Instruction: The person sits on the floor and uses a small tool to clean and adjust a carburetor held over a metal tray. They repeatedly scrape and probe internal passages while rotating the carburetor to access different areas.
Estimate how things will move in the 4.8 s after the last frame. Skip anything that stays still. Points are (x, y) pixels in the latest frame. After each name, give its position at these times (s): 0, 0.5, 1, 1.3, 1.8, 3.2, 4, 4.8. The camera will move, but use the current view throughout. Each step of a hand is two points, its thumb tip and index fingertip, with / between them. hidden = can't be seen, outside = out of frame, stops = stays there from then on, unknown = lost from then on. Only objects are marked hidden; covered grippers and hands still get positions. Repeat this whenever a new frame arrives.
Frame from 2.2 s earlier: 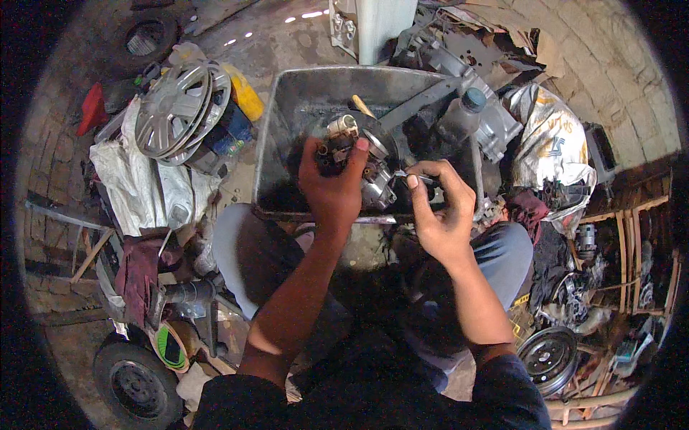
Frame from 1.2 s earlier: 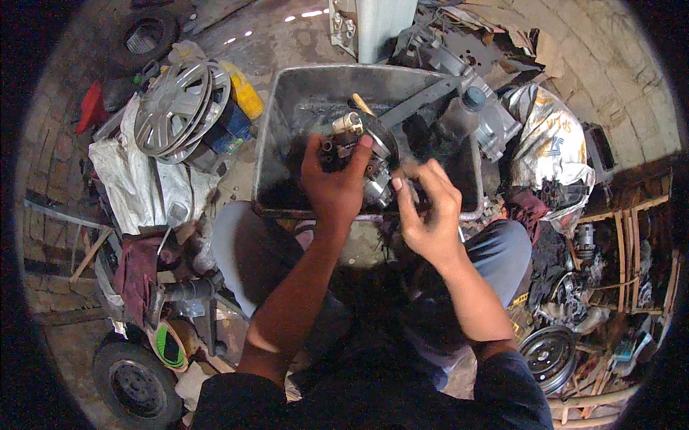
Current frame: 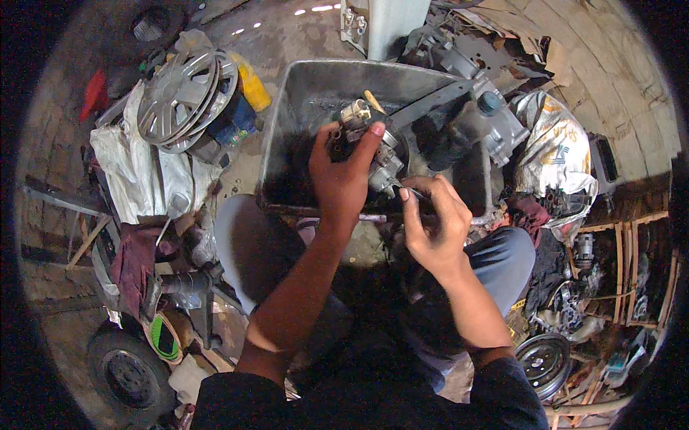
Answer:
silver metal carburetor: (370, 148) (371, 149) (373, 150) (371, 149) (374, 149) (379, 160) stops
small metal wire brush: (416, 192) (411, 181) (427, 176) (435, 175) (408, 190) (429, 199) (423, 205) (437, 187)
left hand: (377, 126)/(362, 127) (389, 131)/(370, 134) (388, 129)/(367, 134) (386, 128)/(366, 134) (389, 132)/(365, 137) (389, 139)/(370, 133) (376, 149)/(354, 135) (345, 140)/(379, 128)
right hand: (408, 193)/(411, 184) (403, 185)/(403, 176) (423, 177)/(425, 169) (437, 177)/(440, 169) (397, 199)/(400, 193) (423, 196)/(425, 191) (414, 196)/(416, 193) (434, 186)/(437, 175)

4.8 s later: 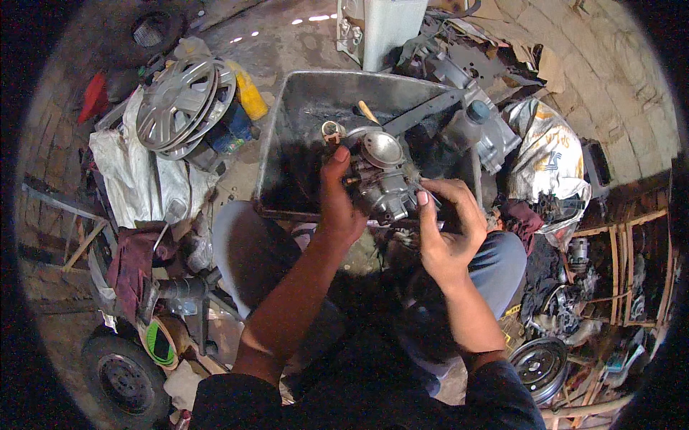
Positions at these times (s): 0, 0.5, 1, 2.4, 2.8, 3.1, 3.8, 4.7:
silver metal carburetor: (374, 172) (377, 170) (377, 172) (428, 191) (428, 193) stops
small metal wire brush: (427, 193) (420, 199) (418, 203) (448, 226) (446, 230) stops
left hand: (339, 149)/(372, 138) (345, 148)/(367, 139) (383, 150)/(370, 143) (452, 181)/(435, 172) (452, 184)/(435, 170) stops
right hand: (424, 192)/(427, 182) (414, 199)/(418, 191) (418, 206)/(416, 201) (445, 224)/(451, 218) (443, 228)/(449, 220) stops

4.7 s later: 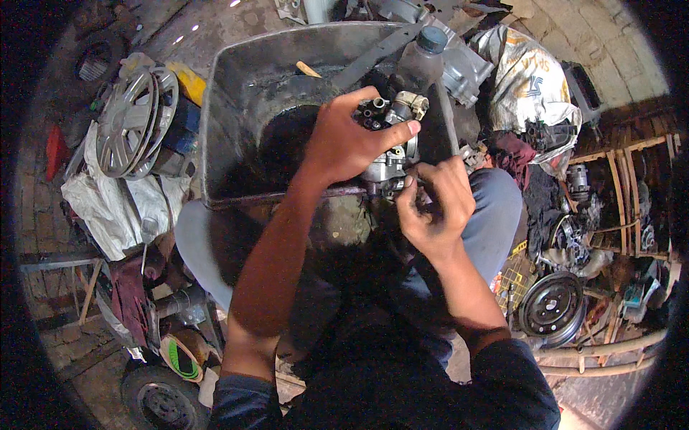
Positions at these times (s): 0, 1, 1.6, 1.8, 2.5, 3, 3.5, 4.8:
silver metal carburetor: (390, 144) (389, 141) (388, 139) (389, 139) (388, 140) (388, 138) (356, 120) (349, 133)
small metal wire brush: (418, 182) (414, 183) (417, 179) (416, 179) (414, 188) (421, 189) (432, 171) (413, 154)
left hand: (415, 129)/(392, 118) (414, 129)/(392, 118) (414, 129)/(393, 119) (412, 128)/(392, 118) (410, 126)/(390, 122) (411, 126)/(389, 120) (372, 95)/(355, 100) (336, 99)/(325, 111)
right hand: (410, 179)/(415, 170) (409, 180)/(414, 172) (411, 175)/(415, 170) (408, 177)/(412, 170) (409, 184)/(415, 175) (417, 186)/(421, 181) (439, 176)/(432, 171) (386, 157)/(419, 114)

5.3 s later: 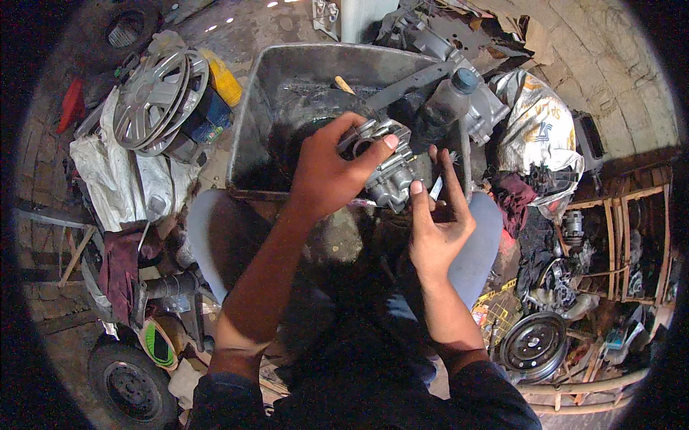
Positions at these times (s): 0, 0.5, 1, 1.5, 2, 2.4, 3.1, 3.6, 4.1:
silver metal carburetor: (381, 163) (388, 169) (405, 174) stops
small metal wire brush: (438, 184) (448, 185) (445, 205) (447, 211) (441, 208) (438, 210) (434, 212) (431, 215) (441, 206)
left hand: (394, 139)/(374, 136) (403, 146)/(374, 147) (417, 148)/(408, 133) (421, 152)/(418, 133) (417, 150)/(413, 137) (415, 151)/(409, 136) stops
right hand: (418, 183)/(447, 150) (448, 186)/(456, 160) (444, 205)/(448, 200) (434, 207)/(441, 203) (426, 208)/(434, 206) stops

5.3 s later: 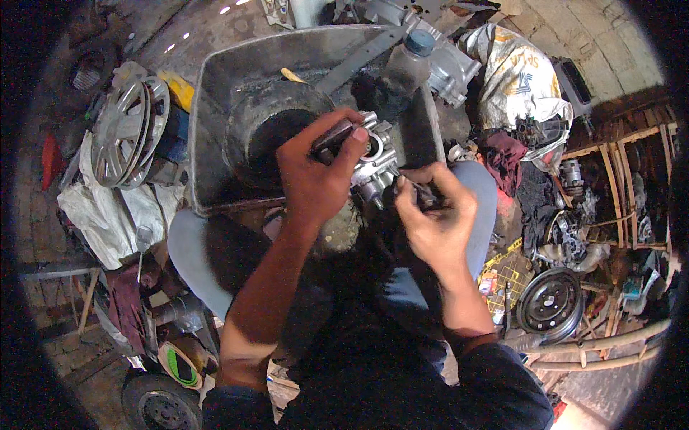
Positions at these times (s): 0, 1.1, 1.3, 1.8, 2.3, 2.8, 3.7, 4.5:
left hand: (362, 129)/(355, 116) (355, 140)/(345, 117) (359, 143)/(347, 107) (363, 153)/(349, 123) (357, 153)/(346, 124) (353, 146)/(344, 119) (353, 145)/(345, 119) (348, 141)/(344, 116)

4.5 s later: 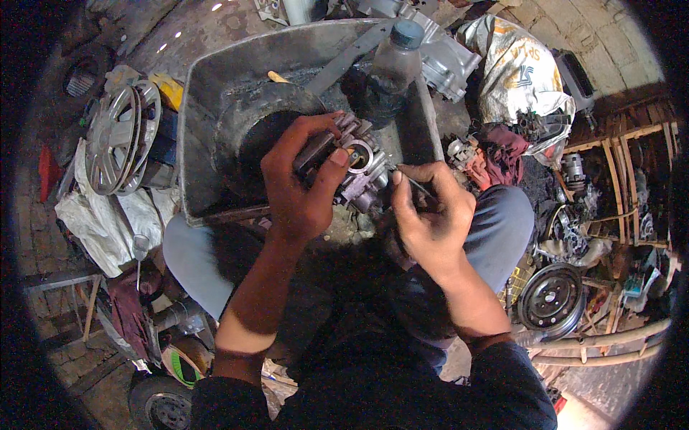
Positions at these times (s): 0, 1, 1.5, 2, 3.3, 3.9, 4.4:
small metal wire brush: (413, 183) (399, 190) (393, 196) (412, 176) (417, 176) (414, 169) (395, 190)
left hand: (340, 149)/(335, 121) (338, 146)/(333, 123) (337, 141)/(332, 126) (339, 139)/(335, 130) (337, 133)/(334, 125) (333, 129)/(330, 124) (334, 127)/(330, 123)
right hand: (397, 177)/(405, 176) (390, 186)/(393, 180) (384, 192)/(390, 192) (399, 172)/(408, 172) (404, 175)/(409, 174) (414, 169)/(416, 162) (391, 191)/(393, 188)

